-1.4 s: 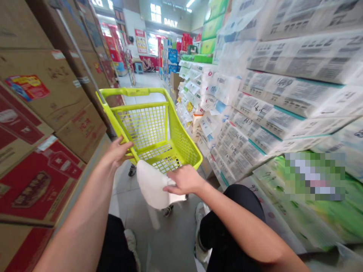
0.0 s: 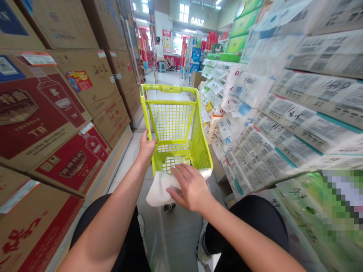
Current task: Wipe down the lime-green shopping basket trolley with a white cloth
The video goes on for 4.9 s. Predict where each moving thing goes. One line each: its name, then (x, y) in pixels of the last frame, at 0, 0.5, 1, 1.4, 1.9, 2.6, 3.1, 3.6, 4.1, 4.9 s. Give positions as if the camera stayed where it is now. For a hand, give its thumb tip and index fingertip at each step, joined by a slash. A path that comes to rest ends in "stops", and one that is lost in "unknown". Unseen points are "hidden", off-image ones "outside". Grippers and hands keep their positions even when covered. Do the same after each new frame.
lime-green shopping trolley: (175, 138) (175, 139) (175, 139) (178, 138) (176, 139) (178, 138) (173, 137) (169, 138) (167, 137) (170, 137)
white cloth: (167, 187) (179, 181) (181, 182) (176, 183) (176, 180) (179, 184) (179, 177) (178, 180) (173, 177) (174, 180)
left hand: (158, 140)/(152, 129) (160, 151)/(158, 134) (159, 148)/(159, 134) (162, 151)/(161, 137) (156, 148)/(156, 132) (166, 153)/(163, 140) (154, 148)/(153, 133) (161, 155)/(156, 141) (147, 151)/(147, 133) (157, 154)/(153, 139)
right hand: (167, 192)/(171, 172) (171, 185)/(185, 178) (176, 182)/(188, 179) (159, 188)/(170, 183) (173, 181)/(182, 179) (168, 186)/(176, 183) (174, 178)/(181, 176) (165, 186)/(174, 184) (171, 179)/(178, 178) (171, 185)/(177, 183)

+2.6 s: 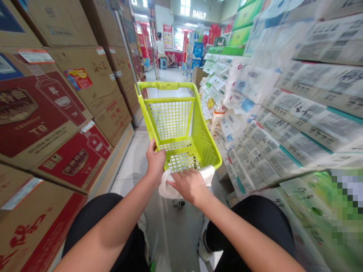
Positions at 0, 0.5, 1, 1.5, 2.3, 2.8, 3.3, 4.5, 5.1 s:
lime-green shopping trolley: (178, 136) (173, 135) (168, 136) (166, 135) (170, 135) (175, 136) (176, 137) (161, 134) (165, 125)
white cloth: (179, 183) (179, 176) (177, 178) (173, 176) (174, 179) (180, 181) (194, 182) (202, 153) (174, 145)
left hand: (166, 152)/(163, 138) (154, 146)/(153, 131) (160, 153)/(156, 139) (146, 149)/(146, 131) (156, 152)/(152, 137) (159, 154)/(158, 139) (172, 158)/(159, 148) (138, 137)/(135, 134) (154, 139)/(151, 138)
right hand: (168, 185)/(176, 181) (174, 176)/(181, 175) (164, 185)/(174, 182) (170, 177)/(178, 176) (171, 184)/(177, 181) (169, 189)/(178, 185) (187, 190)/(196, 186) (183, 156)/(182, 136) (165, 151)/(169, 135)

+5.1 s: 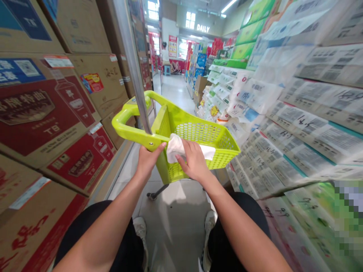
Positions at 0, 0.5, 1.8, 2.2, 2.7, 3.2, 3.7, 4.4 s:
lime-green shopping trolley: (176, 130) (176, 138) (181, 136) (175, 138) (179, 134) (178, 138) (182, 133) (177, 133)
white cloth: (184, 150) (217, 155) (192, 152) (210, 156) (188, 150) (216, 153) (191, 149) (194, 149)
left hand: (166, 143)/(161, 142) (158, 140)/(151, 138) (166, 146)/(156, 142) (155, 140)/(144, 137) (172, 150)/(159, 142) (166, 146)/(150, 138) (173, 152)/(158, 142) (173, 150)/(157, 141)
right hand: (176, 155)/(180, 140) (221, 149)/(223, 149) (180, 150)/(185, 148) (204, 152)/(209, 153) (174, 151)/(182, 145) (214, 150)/(217, 152) (170, 153)/(177, 140) (184, 145)/(187, 145)

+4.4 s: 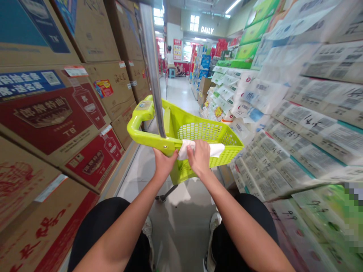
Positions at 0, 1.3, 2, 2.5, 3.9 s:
white cloth: (197, 150) (192, 151) (194, 150) (214, 152) (192, 152)
left hand: (177, 150)/(162, 142) (177, 150)/(162, 143) (178, 150)/(162, 142) (164, 144)/(148, 136) (166, 152)/(151, 143)
right hand: (188, 146)/(191, 145) (188, 148)/(190, 148) (182, 154)/(185, 142) (211, 148)/(214, 147) (182, 149)/(185, 151)

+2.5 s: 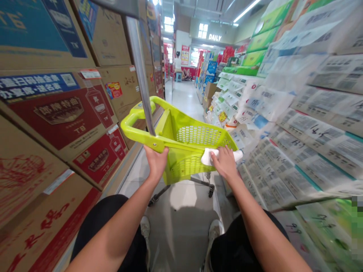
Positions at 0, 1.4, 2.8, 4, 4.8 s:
white cloth: (216, 156) (194, 155) (207, 154) (216, 160) (211, 156)
left hand: (167, 146)/(153, 137) (169, 153)/(154, 144) (174, 152)/(161, 143) (158, 141)/(145, 133) (172, 151)/(160, 143)
right hand: (213, 153)/(216, 151) (184, 152)/(187, 154) (204, 151)/(203, 152) (217, 157)/(219, 161) (208, 151)/(210, 155)

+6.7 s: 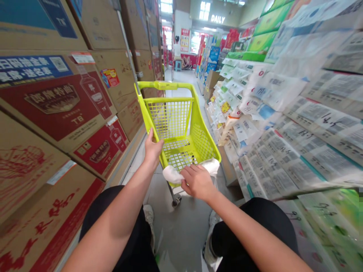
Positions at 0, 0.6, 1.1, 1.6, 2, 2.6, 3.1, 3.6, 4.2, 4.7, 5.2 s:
lime-green shopping trolley: (179, 134) (187, 133) (188, 134) (186, 135) (191, 138) (196, 140) (197, 134) (195, 135) (193, 137) (196, 137) (200, 134)
white cloth: (187, 172) (202, 171) (193, 174) (188, 172) (192, 178) (209, 173) (186, 163) (192, 154) (204, 156) (228, 139) (211, 147)
left hand: (165, 139)/(156, 125) (176, 137)/(168, 121) (178, 146)/(174, 130) (164, 146)/(165, 127) (167, 148)/(168, 132) (200, 189)/(190, 180) (189, 181)/(181, 165) (181, 164)/(178, 160) (183, 170)/(176, 166) (165, 148)/(156, 135) (159, 148)/(154, 131)
right hand: (182, 179)/(184, 178) (202, 174)/(205, 170) (189, 177)/(193, 174) (195, 175)/(198, 173) (202, 166)/(200, 162) (220, 153)/(214, 150) (194, 160)/(194, 152) (198, 150)/(198, 148) (218, 144)/(219, 137) (207, 143)/(209, 149) (196, 152)/(199, 152)

